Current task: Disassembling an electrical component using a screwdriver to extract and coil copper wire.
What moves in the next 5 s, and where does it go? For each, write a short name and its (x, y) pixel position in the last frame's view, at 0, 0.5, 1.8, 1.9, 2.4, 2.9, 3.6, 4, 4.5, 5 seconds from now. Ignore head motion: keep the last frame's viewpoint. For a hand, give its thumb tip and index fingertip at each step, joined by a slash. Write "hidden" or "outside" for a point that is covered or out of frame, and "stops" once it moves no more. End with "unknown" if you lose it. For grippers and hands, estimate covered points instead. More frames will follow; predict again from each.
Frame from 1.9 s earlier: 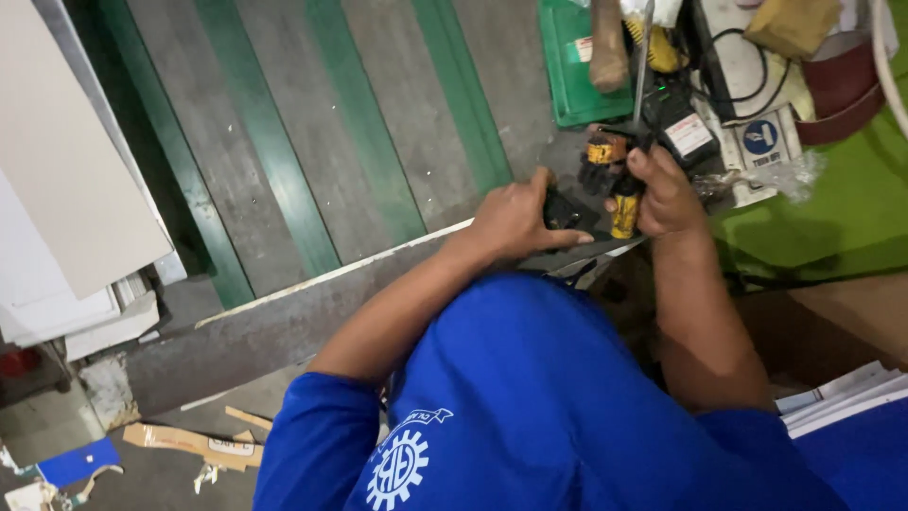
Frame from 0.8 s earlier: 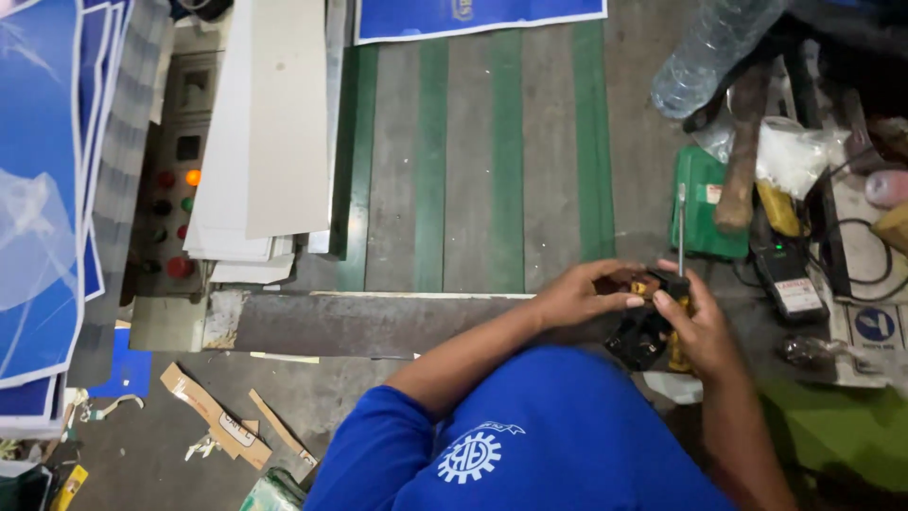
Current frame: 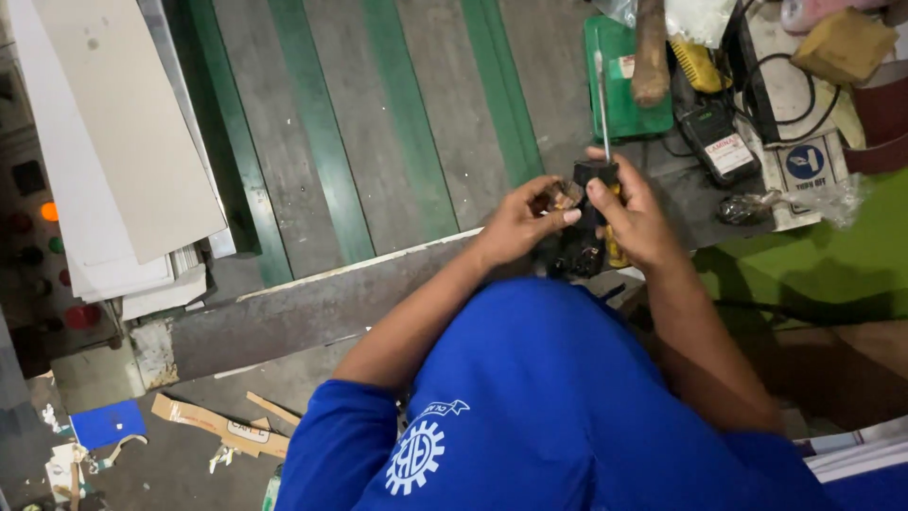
yellow-handled screwdriver: (610, 177) (606, 185) (660, 178) (650, 193) hidden hidden (682, 306) (593, 358) (636, 350) (612, 334)
black plastic component housing: (593, 185) (592, 198) (644, 179) (638, 204) hidden hidden (665, 311) (614, 343) hidden hidden
black plastic component base: (579, 253) (579, 253) (579, 253) (579, 253) (573, 251) (575, 248) (658, 320) (609, 345) hidden hidden
copper wire coil with yellow tape: (559, 199) (558, 199) (541, 189) (532, 184) (501, 176) (504, 180) (499, 194) (523, 187) (532, 188) (536, 187)
left hand: (573, 218)/(568, 183) (564, 209)/(568, 198) (556, 192)/(555, 213) (546, 187)/(548, 208) (509, 166)/(522, 184) (495, 162)/(510, 174) (495, 169)/(502, 196) (521, 171)/(532, 189) (530, 177)/(534, 195) (531, 167)/(538, 195)
right hand: (592, 187)/(590, 156) (584, 193)/(579, 177) (631, 196)/(631, 173) (609, 229)/(626, 190) (560, 268)/(587, 207) (566, 274)/(590, 222) (677, 337)/(670, 284) (634, 331)/(617, 333) (687, 349)/(684, 362) (597, 327)/(595, 325)

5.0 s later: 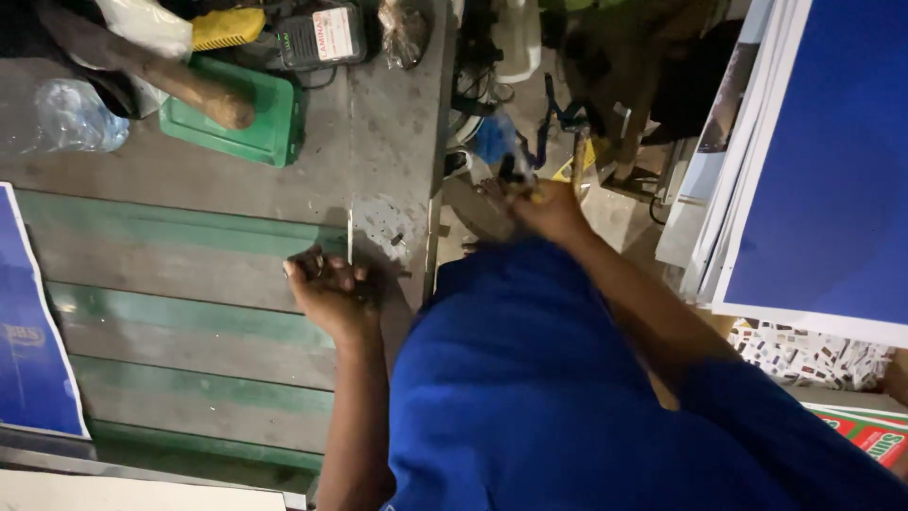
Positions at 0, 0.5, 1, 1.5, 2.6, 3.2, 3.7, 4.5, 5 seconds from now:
yellow-handled screwdriver: (531, 187) (475, 230) (585, 154) (493, 192) (456, 230) (453, 228) (446, 230) (508, 142) (587, 131)
copper wire coil with yellow tape: (308, 263) (381, 203) (387, 222) (409, 222) (399, 236) (392, 249) (395, 258) (376, 262) (378, 258)
left hand: (282, 265)/(317, 261) (359, 199)/(392, 199) (409, 229)/(400, 204) (426, 236)/(399, 213) (414, 253)/(382, 225) (404, 267)/(368, 236) (408, 278)/(368, 243) (371, 282)/(358, 238) (369, 273)/(370, 239)
right hand: (514, 202)/(514, 199) (451, 253)/(448, 226) (587, 93)/(584, 104) (458, 203)/(450, 187) (417, 243)/(404, 220) (419, 249)/(405, 220) (420, 255)/(401, 224) (473, 151)/(468, 139) (596, 79)/(585, 83)

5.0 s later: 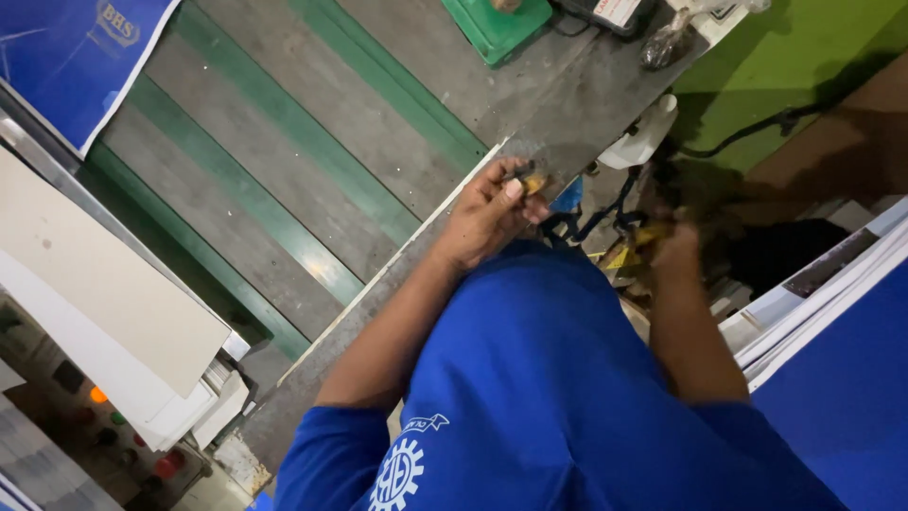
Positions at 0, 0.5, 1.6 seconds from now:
yellow-handled screwdriver: (664, 231) (673, 228) outside
copper wire coil with yellow tape: (529, 182) (528, 176) (498, 193)
left hand: (517, 187)/(531, 164) (515, 173)/(529, 166) (502, 205)/(501, 184)
right hand: (701, 198)/(687, 196) (682, 202)/(693, 199) outside

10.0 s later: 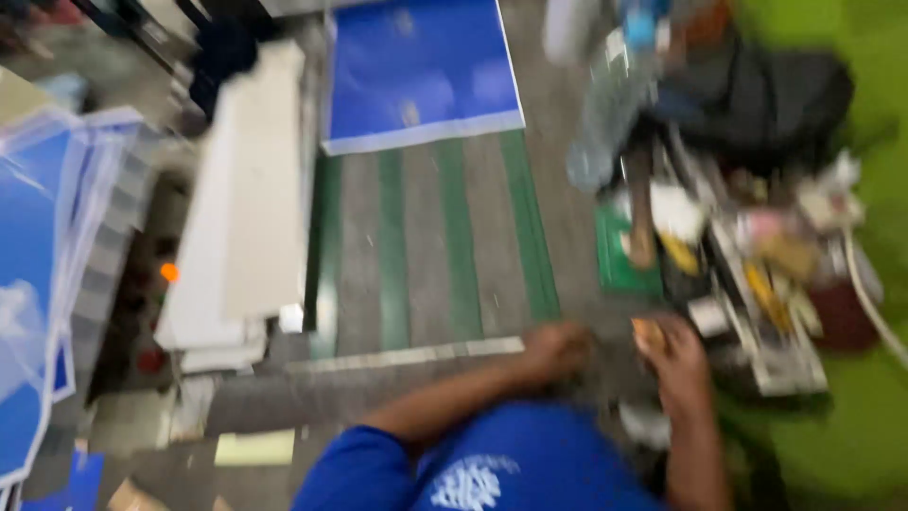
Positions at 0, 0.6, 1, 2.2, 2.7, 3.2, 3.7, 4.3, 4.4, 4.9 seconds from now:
copper wire coil with yellow tape: (648, 334) (605, 324) (599, 324) (594, 331) stops
left hand: (587, 353)/(592, 339) (599, 340)/(595, 306) (601, 344)/(592, 304) (597, 341)/(592, 320) stops
right hand: (642, 341)/(655, 322) (615, 346)/(611, 309) (606, 338)/(606, 313) (609, 336)/(610, 312) (605, 338)/(610, 314) (610, 333)/(605, 326) (612, 332)/(607, 314) (619, 329)/(613, 318) (603, 340)/(605, 320) (613, 337)/(606, 325)

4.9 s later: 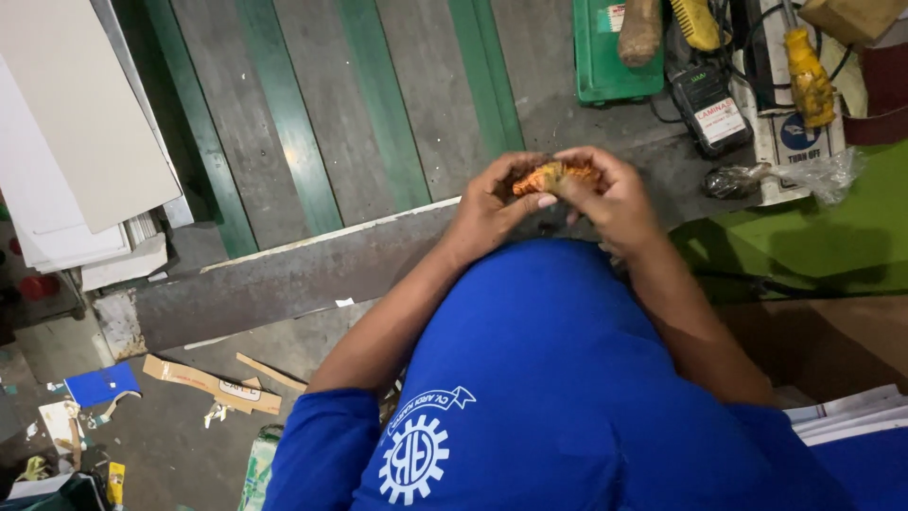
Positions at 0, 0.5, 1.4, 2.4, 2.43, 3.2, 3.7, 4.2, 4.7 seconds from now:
copper wire coil with yellow tape: (549, 177) (554, 178) (545, 178) (540, 186) (539, 187) (528, 183) (534, 193) (533, 196) (540, 198)
left hand: (546, 200)/(540, 159) (540, 191)/(546, 158) (546, 199)/(543, 160) (545, 203)/(545, 163) (546, 205)/(547, 166) (545, 203)/(534, 164) (545, 212)/(544, 173) (545, 216)/(545, 175) (548, 219)/(549, 177)
right hand: (570, 175)/(563, 159) (578, 175)/(567, 157) (599, 166)/(582, 149) (578, 181)/(570, 156) (575, 180)/(563, 161) (631, 150)/(621, 146) (564, 221)/(567, 203) (569, 229)/(577, 207) (585, 204)/(587, 158)

